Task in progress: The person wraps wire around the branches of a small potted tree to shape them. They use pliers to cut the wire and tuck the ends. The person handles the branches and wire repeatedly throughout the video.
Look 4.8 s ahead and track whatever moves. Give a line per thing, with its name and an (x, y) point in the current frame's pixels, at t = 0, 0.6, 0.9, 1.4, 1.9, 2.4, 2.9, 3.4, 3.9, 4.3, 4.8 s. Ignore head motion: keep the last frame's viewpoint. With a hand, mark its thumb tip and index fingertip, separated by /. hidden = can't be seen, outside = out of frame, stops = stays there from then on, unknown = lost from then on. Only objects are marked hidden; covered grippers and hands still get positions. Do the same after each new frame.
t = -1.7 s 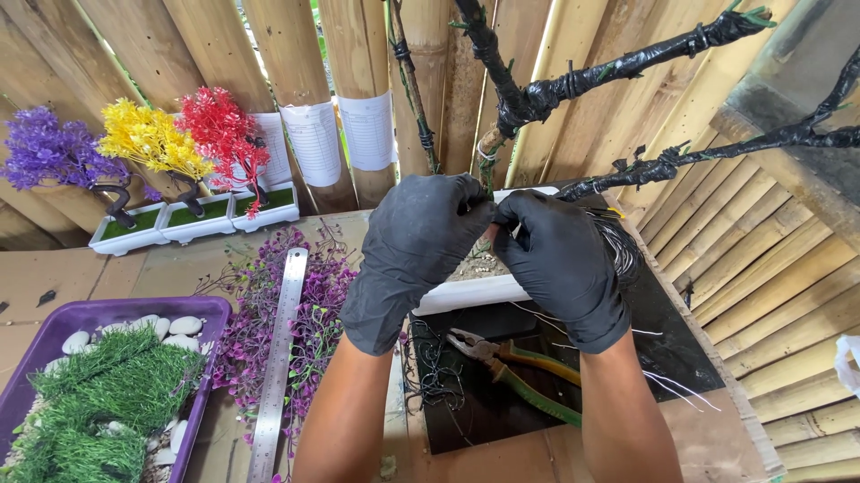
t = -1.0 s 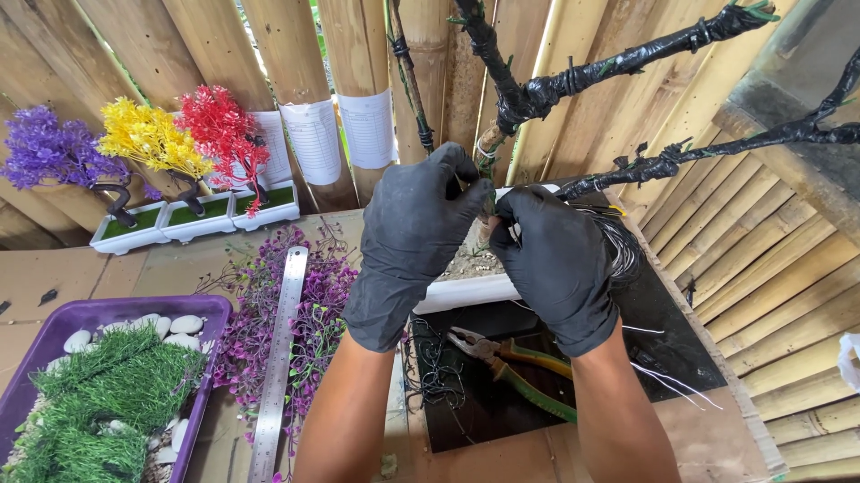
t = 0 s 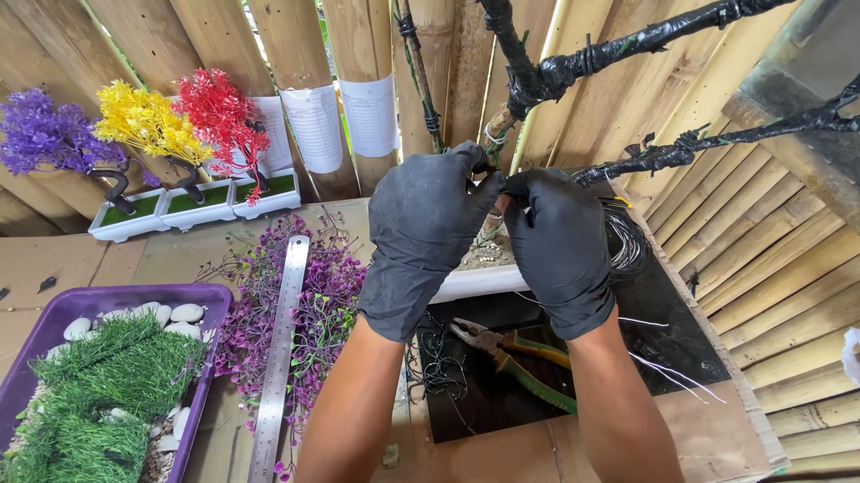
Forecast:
short piece of silver wire: (501, 190) (494, 196) (492, 202) (494, 203) (514, 207) (500, 204) (491, 199) (483, 196) (493, 200) (488, 197) (495, 201)
left hand: (499, 172)/(483, 172) (491, 181)/(474, 170) (470, 215)/(460, 216) (511, 202)/(494, 198) (503, 203)/(493, 196) stops
right hand: (498, 192)/(507, 191) (497, 196)/(506, 199) (498, 191)/(508, 198) (497, 188)/(511, 201) (529, 194)/(523, 198) (505, 209)/(509, 217) (497, 197)/(511, 208) (488, 198)/(506, 211) (504, 202)/(508, 208) (494, 200)/(504, 208) (506, 216)/(514, 212)

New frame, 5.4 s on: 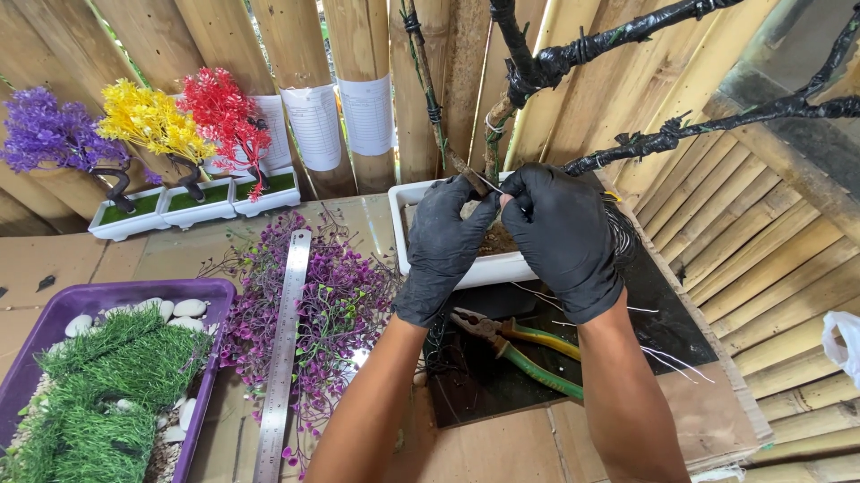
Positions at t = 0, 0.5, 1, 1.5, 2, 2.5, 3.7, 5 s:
left hand: (501, 192)/(490, 190) (502, 194)/(492, 191) (505, 194)/(489, 187) (499, 192)/(481, 171) (503, 194)/(477, 165) (506, 189)/(483, 161) (509, 190)/(491, 180) (494, 193)/(491, 180)
right hand: (500, 194)/(507, 195) (497, 190)/(507, 183) (496, 194)/(509, 194) (492, 195)/(507, 202) (492, 192)/(505, 191) (499, 192)/(510, 188) (499, 188)/(506, 175) (527, 169)/(525, 147)

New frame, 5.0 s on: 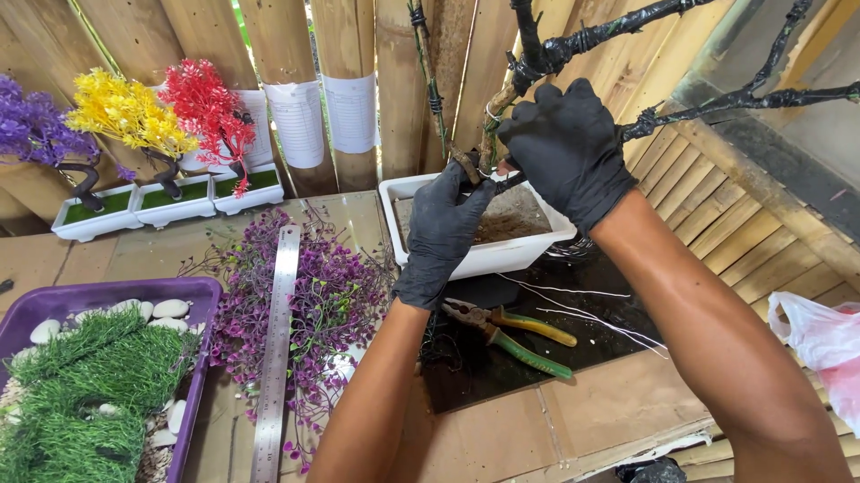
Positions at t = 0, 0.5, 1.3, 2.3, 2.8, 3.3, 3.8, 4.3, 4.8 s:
left hand: (488, 184)/(485, 172) (488, 183)/(488, 170) (494, 180)/(485, 167) (489, 180)/(478, 158) (489, 178)/(475, 153) (490, 180)/(473, 156) (488, 183)/(477, 172) stops
right hand: (514, 163)/(512, 143) (499, 144)/(512, 152) (497, 186)/(515, 172) (481, 168)/(506, 171) (484, 174)/(505, 175) (494, 164)/(513, 171) (488, 173)/(503, 173) stops

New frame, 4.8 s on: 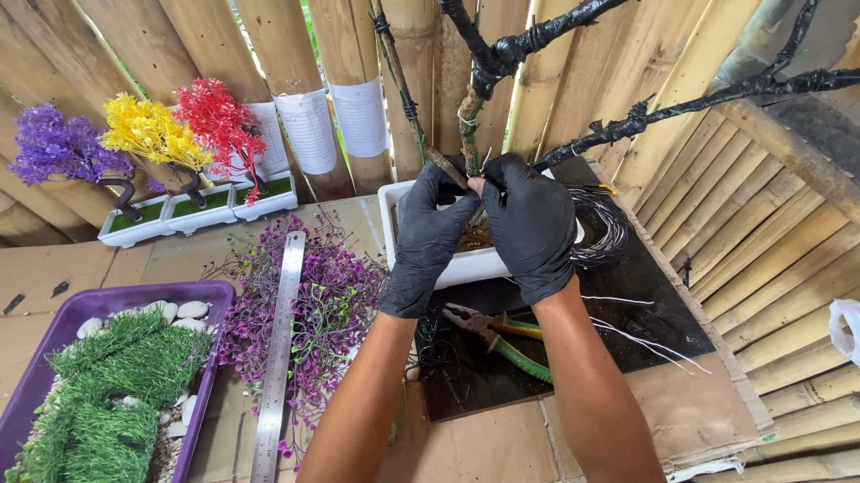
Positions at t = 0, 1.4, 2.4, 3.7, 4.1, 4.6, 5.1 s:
left hand: (482, 188)/(468, 175) (479, 187)/(464, 158) (456, 189)/(452, 165) (476, 158)/(478, 138) (470, 168)/(469, 155) (458, 184)/(465, 173) (446, 199)/(462, 175)
right hand: (469, 176)/(494, 176) (469, 176)/(485, 162) (471, 171)/(476, 159) (474, 170)/(479, 159) (474, 171)/(478, 153) (473, 172)/(474, 149) (470, 174)/(469, 151)

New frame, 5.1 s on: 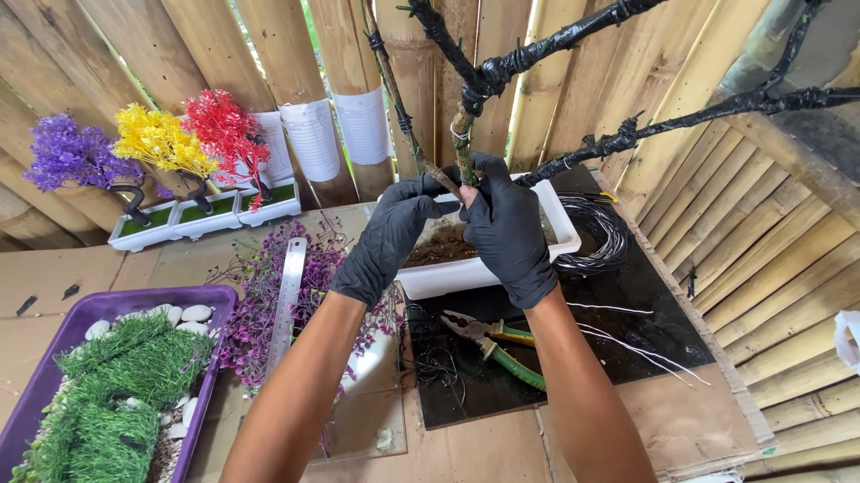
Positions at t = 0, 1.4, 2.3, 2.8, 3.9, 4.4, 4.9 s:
left hand: (442, 209)/(459, 185) (472, 195)/(469, 162) (466, 192)/(461, 162) (462, 192)/(459, 159) (464, 193)/(458, 178) stops
right hand: (465, 185)/(465, 162) (472, 187)/(476, 169) (462, 182)/(479, 176) (468, 188)/(480, 180) (470, 183)/(477, 176) (472, 182)/(476, 175) (470, 185)/(476, 166)

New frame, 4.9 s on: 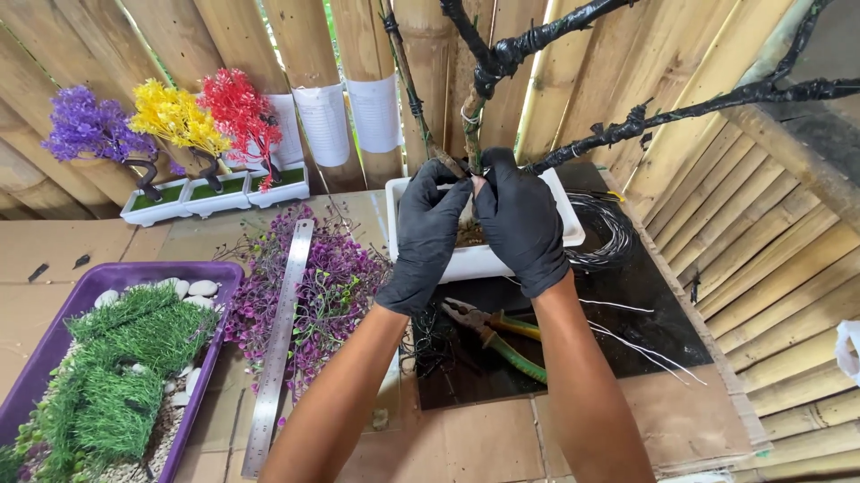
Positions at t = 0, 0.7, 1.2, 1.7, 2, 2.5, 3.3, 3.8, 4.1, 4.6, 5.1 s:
pliers with green and yellow handles: (500, 330) (500, 330) (504, 338) (536, 351) (554, 342) (503, 321) (521, 269) (521, 306) (517, 275) (513, 245) (543, 338)
left hand: (469, 175)/(465, 169) (466, 182)/(460, 171) (461, 188)/(455, 179) (451, 201)/(454, 171) (428, 186)/(425, 178) (439, 206)/(439, 183) (447, 193)/(440, 167) (486, 305)/(489, 260) (515, 296)/(493, 246) (506, 266)/(494, 226) (439, 203)/(434, 185)
right hand: (478, 172)/(485, 154) (501, 218)/(511, 217) (518, 369)/(529, 361) (561, 378)/(563, 396) (556, 404)/(523, 398) (488, 376)/(475, 339) (525, 330)/(515, 294) (539, 309)/(518, 283) (497, 338)/(524, 268) (506, 215)/(497, 176) (533, 300)/(540, 336)

